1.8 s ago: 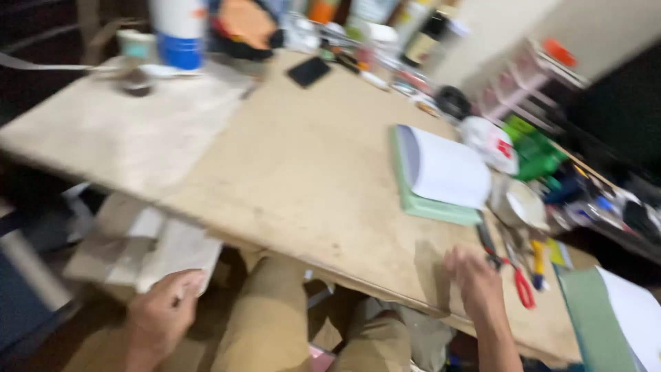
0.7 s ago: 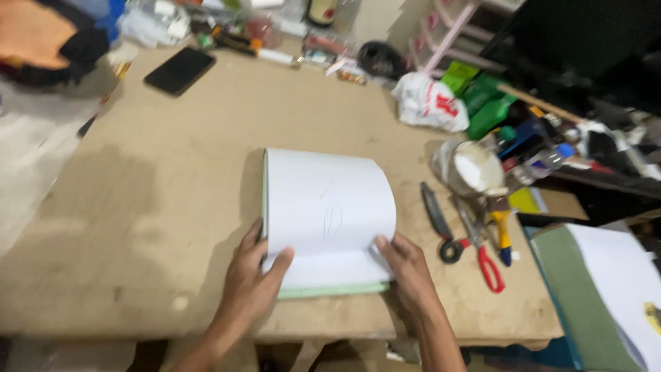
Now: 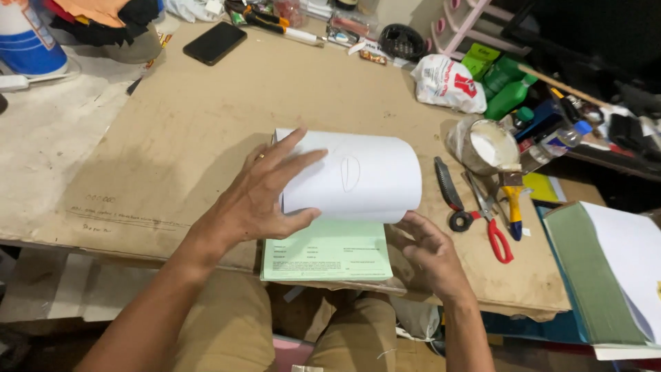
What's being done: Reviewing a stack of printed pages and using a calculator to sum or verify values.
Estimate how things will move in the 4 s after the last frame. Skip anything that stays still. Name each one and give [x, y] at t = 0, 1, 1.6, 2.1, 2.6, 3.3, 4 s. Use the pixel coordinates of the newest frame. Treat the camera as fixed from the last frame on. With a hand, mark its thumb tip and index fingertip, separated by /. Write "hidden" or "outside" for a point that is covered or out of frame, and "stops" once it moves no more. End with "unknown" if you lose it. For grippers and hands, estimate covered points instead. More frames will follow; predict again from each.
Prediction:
left hand: [314, 216]/[324, 153] [341, 160]/[349, 137] [297, 226]/[302, 206] [297, 212]/[313, 207] [284, 248]/[301, 245] [304, 221]/[330, 189] [316, 292]/[332, 230]
right hand: [404, 252]/[397, 217] [394, 250]/[387, 223] [391, 179]/[390, 177] [379, 283]/[378, 257] [388, 264]/[385, 271] [422, 232]/[418, 227] [424, 234]/[419, 230]

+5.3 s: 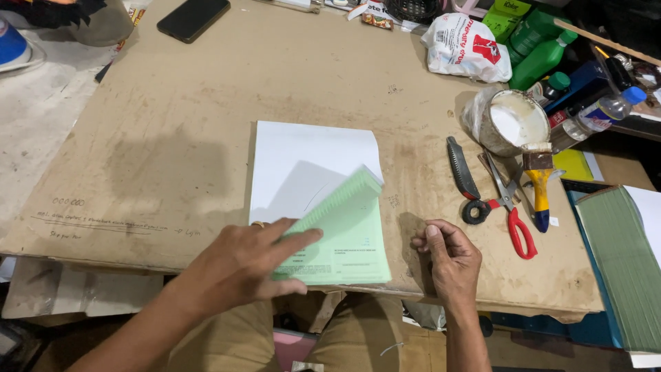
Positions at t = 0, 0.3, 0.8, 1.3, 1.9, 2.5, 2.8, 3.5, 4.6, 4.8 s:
left hand: [304, 291]/[318, 233] [285, 242]/[306, 220] [293, 260]/[322, 239] [287, 246]/[313, 222] [298, 299]/[317, 246] [271, 253]/[327, 245] [306, 281]/[317, 241] [274, 247]/[305, 227] [293, 243]/[303, 233] [300, 241]/[301, 235]

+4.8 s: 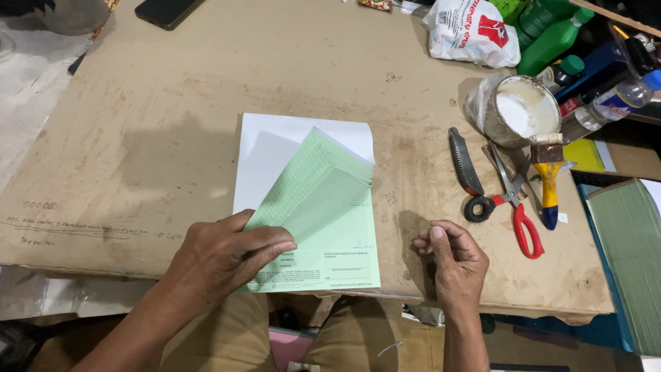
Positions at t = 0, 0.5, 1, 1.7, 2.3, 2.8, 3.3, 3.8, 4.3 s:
left hand: [286, 248]/[288, 241] [288, 249]/[286, 242] [276, 250]/[271, 248] [283, 256]/[295, 242] [263, 246]/[302, 234] [285, 297]/[309, 239] [266, 256]/[299, 226] [294, 293]/[306, 236] [285, 291]/[305, 240]

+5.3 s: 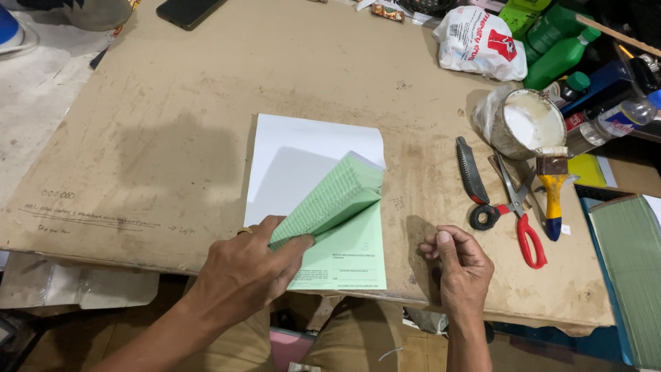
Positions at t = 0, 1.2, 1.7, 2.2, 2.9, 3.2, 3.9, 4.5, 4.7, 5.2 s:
stack of green printed forms with white cover sheet: [316, 199] [317, 200] [317, 200] [317, 200] [317, 199] [317, 199] [317, 200] [316, 197] [304, 217] [294, 241]
left hand: [292, 249]/[305, 242] [273, 271]/[317, 242] [302, 297]/[320, 245] [291, 291]/[318, 248] [292, 291]/[319, 248] [293, 289]/[319, 249] [292, 265]/[307, 256] [280, 278]/[305, 267] [258, 292]/[284, 289] [253, 308]/[295, 301]
right hand: [442, 235]/[437, 229] [441, 235]/[437, 228] [442, 234]/[437, 228] [441, 234]/[436, 228] [441, 235]/[437, 230] [441, 235]/[437, 229] [442, 234]/[437, 228] [445, 227]/[440, 223] [441, 227]/[435, 223] [406, 309]/[402, 302]

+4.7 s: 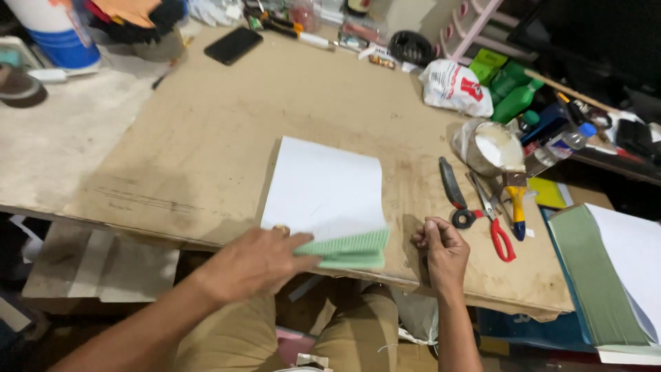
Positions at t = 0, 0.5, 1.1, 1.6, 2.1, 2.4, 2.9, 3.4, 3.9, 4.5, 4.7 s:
stack of green printed forms with white cover sheet: [325, 204] [319, 219] [321, 216] [320, 219] [319, 203] [326, 185] [328, 187] [330, 189] [333, 185] stops
left hand: [287, 262]/[307, 261] [283, 273]/[320, 264] [296, 311]/[307, 224] [292, 301]/[309, 230] [286, 258]/[319, 245] [317, 256]/[313, 234] [339, 261]/[333, 226] [335, 263]/[336, 231] [300, 227]/[369, 212] [321, 262]/[338, 203] [320, 260]/[338, 203]
right hand: [429, 222]/[424, 220] [404, 281]/[400, 279] [303, 219]/[307, 188] [304, 171]/[299, 151] [348, 264]/[342, 240] [353, 260]/[352, 231] [361, 260]/[369, 239] [415, 232]/[409, 231] stops

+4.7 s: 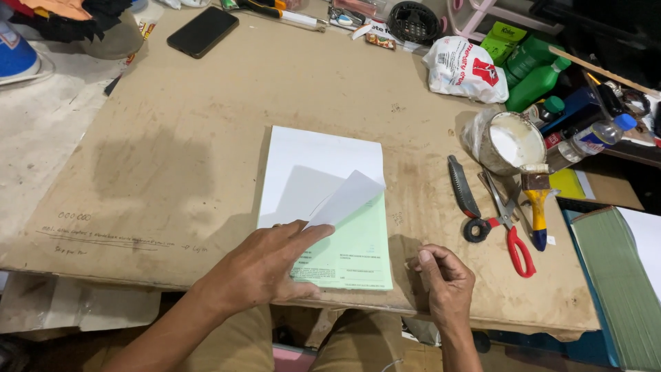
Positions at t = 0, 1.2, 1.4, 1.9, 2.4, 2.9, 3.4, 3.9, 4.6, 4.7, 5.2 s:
left hand: [311, 293]/[329, 229] [287, 241]/[319, 226] [282, 245]/[317, 231] [282, 248]/[316, 234] [312, 257]/[314, 260] [309, 248]/[292, 263] [309, 250]/[312, 235] [307, 260]/[314, 238] [285, 296]/[311, 233] [288, 297]/[312, 230] [286, 295]/[305, 229]
right hand: [424, 254]/[417, 252] [418, 333]/[415, 326] [390, 313]/[390, 311] [390, 285]/[386, 278] [422, 234]/[409, 225] [448, 235]/[446, 264] [450, 237]/[439, 240] [446, 239]/[442, 278] [453, 258]/[443, 297] [443, 268]/[425, 297] [337, 300]/[353, 255]

